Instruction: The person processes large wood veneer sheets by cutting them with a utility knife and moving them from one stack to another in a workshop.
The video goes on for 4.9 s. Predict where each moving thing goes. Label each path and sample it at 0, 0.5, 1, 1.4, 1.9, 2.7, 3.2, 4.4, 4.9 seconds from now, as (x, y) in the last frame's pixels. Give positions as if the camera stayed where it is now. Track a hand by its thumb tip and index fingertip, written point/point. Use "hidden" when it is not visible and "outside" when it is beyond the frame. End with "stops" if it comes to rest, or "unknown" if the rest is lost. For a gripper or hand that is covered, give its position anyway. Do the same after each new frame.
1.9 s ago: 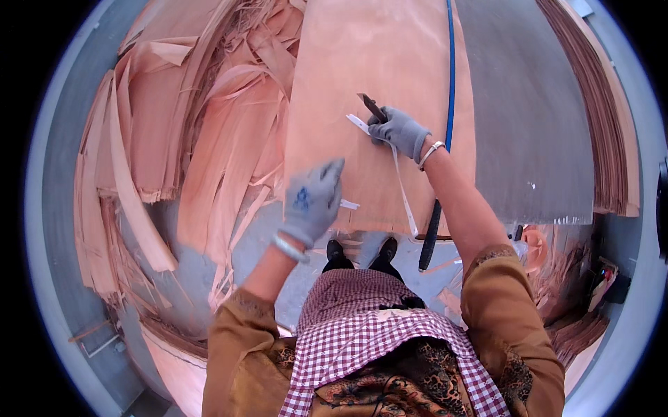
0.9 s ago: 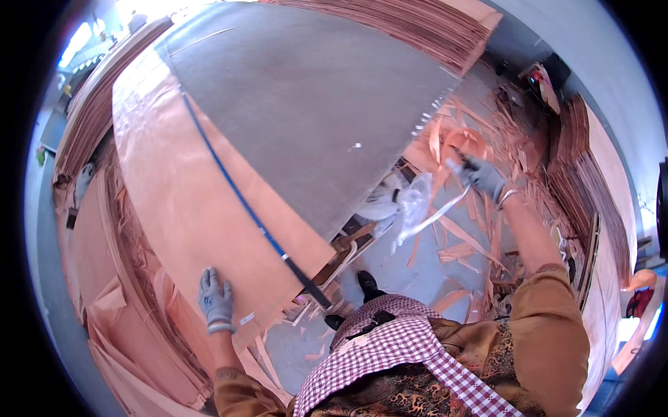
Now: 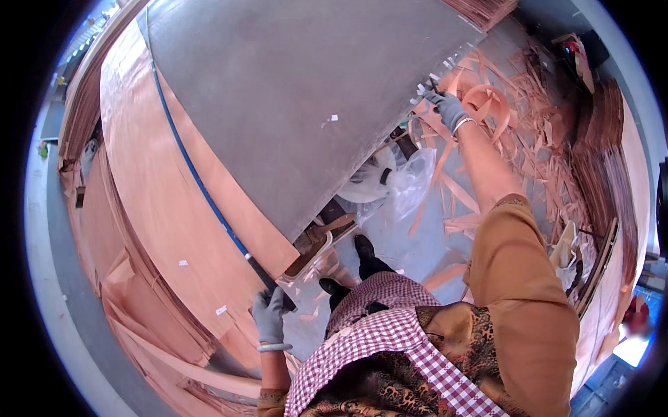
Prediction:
black utility knife: (435, 89) (330, 208) (244, 253) (142, 341) (185, 345) (138, 262) (109, 313) hidden hidden
large wood veneer sheet: (172, 193) (172, 193) (164, 194) (138, 232) (153, 231) (166, 216) (145, 238) (111, 238) (132, 129)
long blue rod with black handle: (194, 172) (177, 251) (126, 291) (92, 270) (218, 374) (212, 410) stops
left hand: (274, 300)/(274, 305) (255, 324)/(264, 322) (237, 355)/(245, 358) (254, 341)/(264, 341) (244, 345)/(258, 349) (242, 368)/(250, 364) (237, 370)/(243, 367) (226, 361)/(242, 352) (186, 316)/(204, 299)
right hand: (406, 103)/(404, 97) (333, 220)/(324, 206) (245, 277)/(243, 254) (155, 358)/(141, 334) (193, 349)/(193, 345) (155, 279)/(152, 266) (128, 325)/(123, 311) (103, 381)/(89, 345) (94, 335)/(83, 273)

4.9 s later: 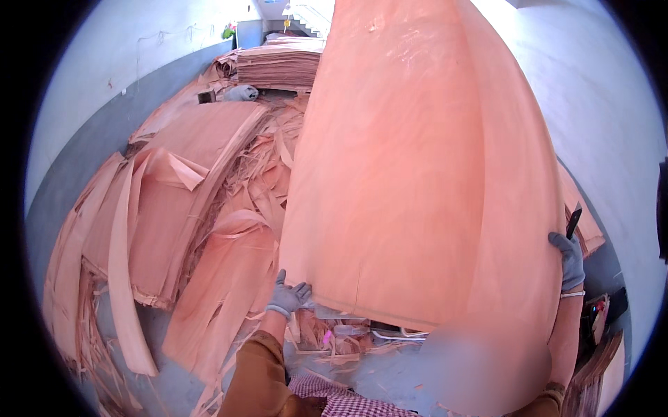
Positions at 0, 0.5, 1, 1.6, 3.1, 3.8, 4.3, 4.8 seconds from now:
black utility knife: (573, 222) (558, 233) (541, 235) (531, 248) (544, 287) (517, 290) hidden hidden
large wood veneer sheet: (417, 167) (424, 180) (443, 198) (451, 210) (474, 199) (453, 191) (457, 211) (447, 214)
long blue rod with black handle: (347, 337) (347, 337) (347, 337) (347, 337) (499, 217) (466, 198) (465, 223) (457, 237)
left hand: (279, 272)/(299, 282) (284, 289)/(293, 289) (317, 288)/(309, 280) (364, 313)/(353, 309) (361, 292)/(350, 288) (315, 298)/(312, 298) (302, 291)/(298, 292) (286, 306)/(284, 304)
right hand: (554, 234)/(548, 226) (545, 243)/(539, 235) (533, 246)/(527, 242) (527, 253)/(524, 252) (540, 291)/(540, 292) (513, 294)/(509, 296) (497, 300)/(493, 303) (502, 304)/(497, 301)

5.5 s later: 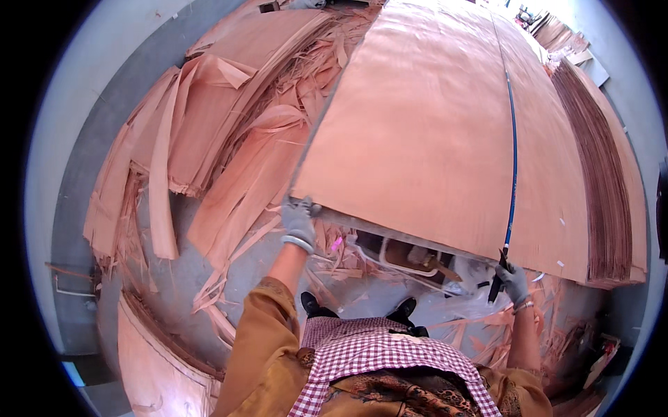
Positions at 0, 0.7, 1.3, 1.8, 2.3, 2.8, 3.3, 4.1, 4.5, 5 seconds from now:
black utility knife: (502, 261) (406, 194) (422, 213) (355, 64) (342, 28) (379, 11) (382, 16) (383, 17) stops
large wood veneer sheet: (444, 130) (487, 126) (487, 126) (487, 126) (487, 126) (487, 126) (487, 126) (487, 126) (430, 25) (428, 23)
long blue rod with black handle: (515, 156) (533, 148) stops
left hand: (309, 198)/(297, 189) (238, 275)/(241, 273) (225, 183)/(227, 182) (238, 137)/(241, 140) (265, 74)/(268, 75) (337, 18)/(336, 23) (378, 11)/(376, 14) (389, 10)/(387, 9) (391, 4)/(389, 6) (394, 1)/(392, 2)
right hand: (498, 269)/(499, 271) (397, 201)/(405, 211) (406, 220)/(413, 227) (349, 70)/(349, 73) (337, 28)/(335, 32) (375, 12)/(374, 16) (377, 15)/(378, 19) (375, 14)/(375, 17) (384, 17)/(384, 17) (384, 16)/(384, 17)

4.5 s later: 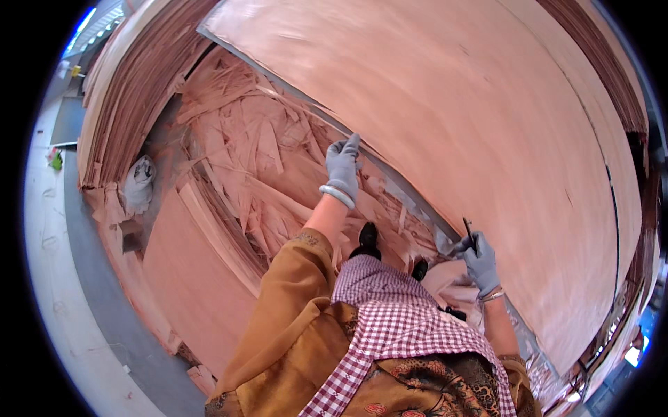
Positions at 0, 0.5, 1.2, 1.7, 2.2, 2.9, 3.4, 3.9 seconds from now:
black utility knife: (471, 236) (463, 231) (441, 174) (332, 121) (312, 58) (343, 62) (353, 80) (354, 100)
large wood veneer sheet: (480, 120) (464, 109) (431, 66) (379, 32) (393, 26) stops
left hand: (356, 137)/(351, 142) (303, 94)/(299, 98) (282, 73)/(283, 73) (264, 68)/(267, 66) (273, 68)/(271, 66) (186, 101)/(189, 98) (202, 42)/(207, 40) (251, 14)/(255, 16)
right hand: (469, 246)/(467, 243) (461, 240)/(463, 242) (434, 198)/(426, 192) (332, 133)/(329, 134) (308, 66)/(307, 71) (333, 70)/(339, 75) (341, 82)/(346, 86) (341, 102)/(344, 107)

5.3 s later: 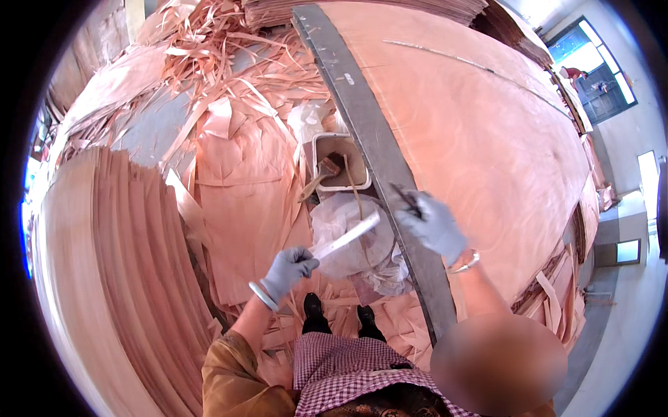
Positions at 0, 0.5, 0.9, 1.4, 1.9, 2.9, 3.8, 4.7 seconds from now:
black utility knife: (407, 201) (330, 173) (363, 195) (347, 183) (341, 184) (511, 364) (572, 275) (563, 244)
white paper tape strip: (347, 238) (339, 250) (340, 188) (350, 235) (144, 222) (506, 361) (567, 279) (559, 246)
wooden-handled brush: (322, 174) (337, 174) (350, 175) (337, 177) (327, 173) hidden hidden hidden
left hand: (318, 262)/(315, 267) (317, 259)/(318, 256) (323, 159)/(321, 156) (321, 156)/(321, 157) (154, 257)/(159, 256) (508, 354)/(502, 361) (518, 274)/(513, 265) (533, 265)/(529, 265)
right hand: (395, 212)/(396, 204) (316, 186)/(316, 186) (353, 209)/(348, 205) (342, 203)/(335, 202) (321, 199)/(318, 197) (508, 370)/(512, 360) (569, 281)/(565, 280) (563, 252)/(559, 251)

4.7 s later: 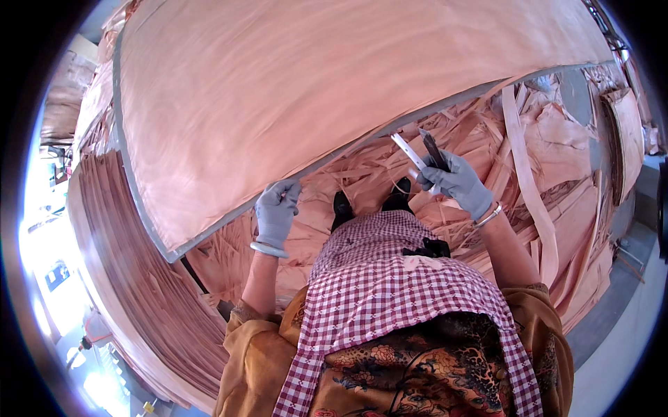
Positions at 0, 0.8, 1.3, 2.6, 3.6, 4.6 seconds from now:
black utility knife: (434, 152) (328, 147) (325, 147) (472, 117) (393, 111) (394, 109)
white paper tape strip: (412, 156) (314, 157) (313, 163) (458, 129) (385, 123) (387, 122)
left hand: (296, 186)/(294, 184) (299, 176)/(286, 189) (282, 197)/(271, 184) (404, 163)/(400, 149) (371, 140)/(352, 149) (355, 143)/(343, 144)
right hand: (426, 172)/(422, 169) (334, 161)/(334, 161) (332, 164)/(331, 159) (461, 125)/(458, 123) (394, 124)/(396, 127) (394, 123)/(400, 124)

